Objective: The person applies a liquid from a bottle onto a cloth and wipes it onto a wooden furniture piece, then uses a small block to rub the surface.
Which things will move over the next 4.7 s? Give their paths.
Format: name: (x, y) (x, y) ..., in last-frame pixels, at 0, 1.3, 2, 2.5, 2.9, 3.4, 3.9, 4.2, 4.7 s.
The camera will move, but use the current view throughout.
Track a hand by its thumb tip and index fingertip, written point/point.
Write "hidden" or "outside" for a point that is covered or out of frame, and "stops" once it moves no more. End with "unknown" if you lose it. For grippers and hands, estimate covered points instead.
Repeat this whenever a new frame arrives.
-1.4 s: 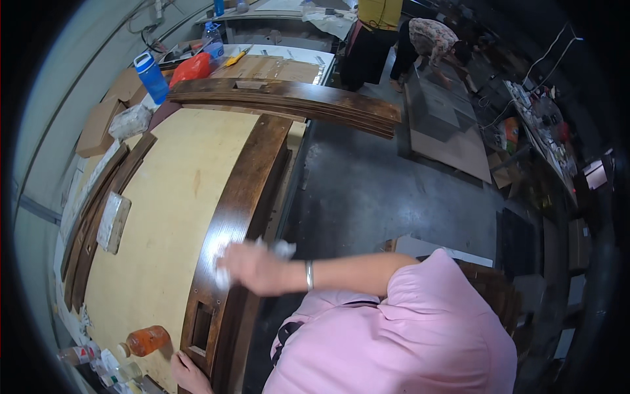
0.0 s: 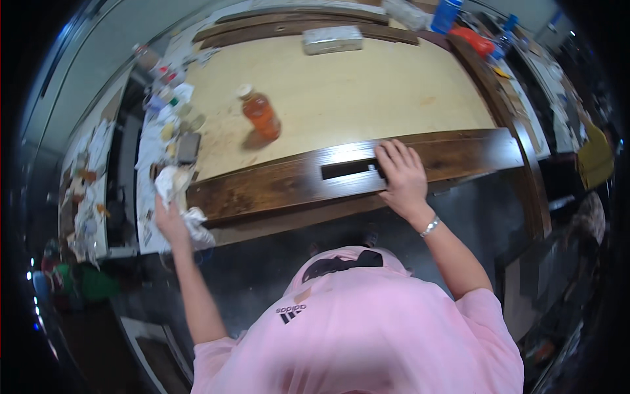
white cloth: (179, 200) (210, 176) (316, 148) (302, 149) stops
thin metal scraper blade: hidden hidden (169, 220) (154, 210) (146, 192) (155, 189) (130, 185) (158, 204) (153, 215)
left hand: (176, 202)/(166, 189) (211, 188)/(202, 176) (188, 228)/(185, 224) (185, 221)/(184, 218) (201, 205)/(210, 196) (206, 205)/(215, 198) (187, 195)/(191, 186) (185, 213)/(187, 207) (197, 185)/(194, 179)
right hand: (379, 189)/(377, 148) (370, 186)/(359, 139) (318, 156)/(317, 140) (300, 153)/(302, 145) stops

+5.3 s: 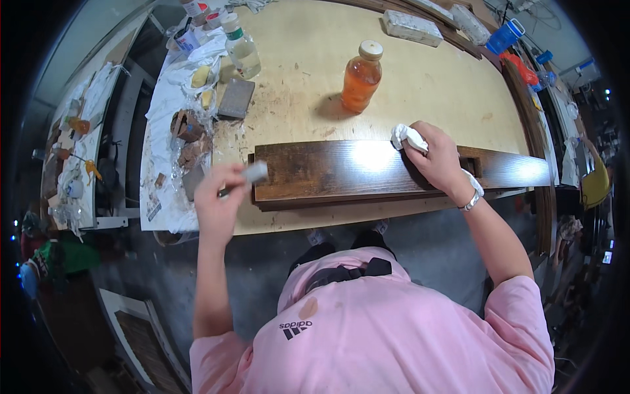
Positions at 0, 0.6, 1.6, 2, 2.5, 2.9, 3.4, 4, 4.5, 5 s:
white cloth: (408, 139) (410, 138) (329, 203) (211, 222) (281, 191) (366, 179) (315, 180) (276, 171) (269, 178) (339, 173)
small gray and brown block: (254, 172) (250, 149) (321, 106) (260, 140) (391, 129) (448, 138) (519, 151) (545, 159) (543, 151) (508, 120)
left hand: (245, 184)/(242, 178) (243, 170)/(238, 165) (312, 203)/(282, 160) (176, 235)/(149, 209) (256, 191)/(254, 153) (372, 170)/(377, 143) (330, 165)/(332, 144) (298, 153)/(292, 139) (290, 142)/(283, 141) (349, 105)/(337, 99)
right hand: (408, 144)/(414, 138) (410, 143)/(413, 136) (320, 124)/(307, 108) (279, 150)/(285, 141) (398, 137)/(403, 139) (448, 140)/(453, 143) (517, 151)/(520, 154) (544, 159)/(544, 163) (546, 150)/(541, 146) (515, 113)/(503, 109)

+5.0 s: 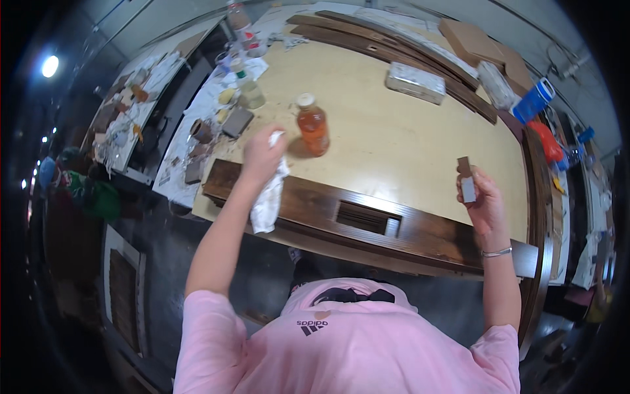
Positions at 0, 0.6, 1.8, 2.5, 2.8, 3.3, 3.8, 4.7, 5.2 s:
white cloth: (270, 189) (268, 147) (268, 147) (268, 147) (268, 147) (268, 147) (268, 147) (285, 146) (170, 129)
small gray and brown block: (466, 179) (226, 138) (214, 129) (214, 128) (212, 128) (212, 130) (231, 119) (347, 187) (222, 155)
left hand: (290, 140)/(288, 134) (202, 141)/(202, 143) (195, 141)/(196, 141) (202, 142)/(202, 144) (199, 142)/(199, 145) (203, 138)/(203, 141) (199, 140)/(200, 138) (283, 144)/(288, 139) (165, 129)/(168, 117)
right hand: (476, 172)/(463, 166) (227, 131)/(225, 138) (212, 122)/(210, 127) (213, 121)/(211, 127) (212, 121)/(210, 127) (211, 122)/(210, 127) (236, 108)/(235, 115) (344, 184)/(348, 183) (223, 165)/(230, 156)

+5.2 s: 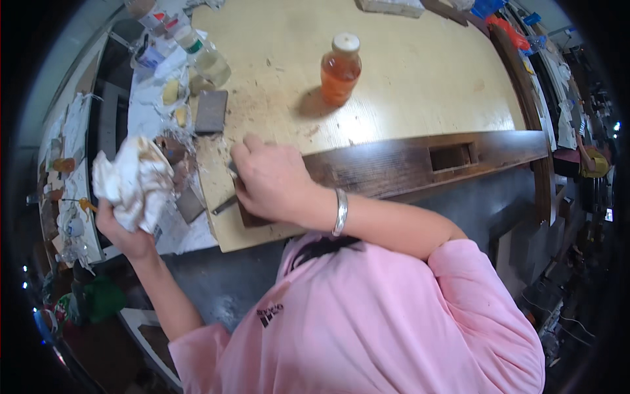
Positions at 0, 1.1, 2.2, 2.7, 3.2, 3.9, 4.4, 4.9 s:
white cloth: (135, 182) (363, 157) (439, 141) (225, 153) (314, 143) (194, 165) (225, 155) (240, 144)
small gray and brown block: (234, 167) (511, 129) (494, 133) stops
left hand: (122, 187)/(116, 168) (332, 159)/(328, 142) (398, 138)/(403, 124) (202, 150)/(199, 139) (305, 164)/(288, 142) (200, 168)/(188, 171) (202, 178)/(191, 164) (194, 160)/(194, 143)
right hand: (245, 179)/(248, 161) (511, 131)/(513, 130) (496, 136)/(495, 134) stops

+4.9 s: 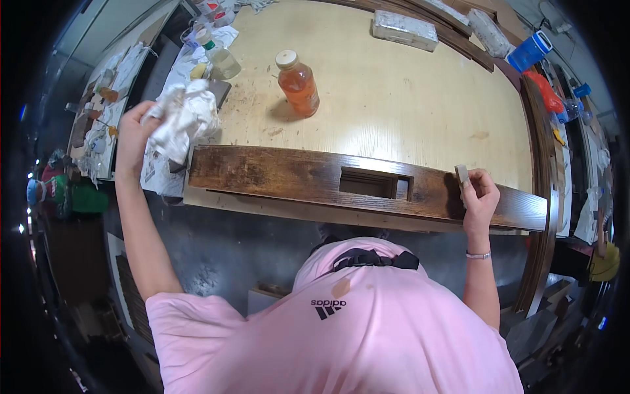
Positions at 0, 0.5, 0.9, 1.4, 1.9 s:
white cloth: (183, 118) (238, 141) (211, 142) (178, 154) (204, 133)
left hand: (165, 121)/(170, 112) (229, 145)/(230, 138) (201, 143)/(202, 135) (174, 135)/(175, 135) (212, 135)/(215, 126)

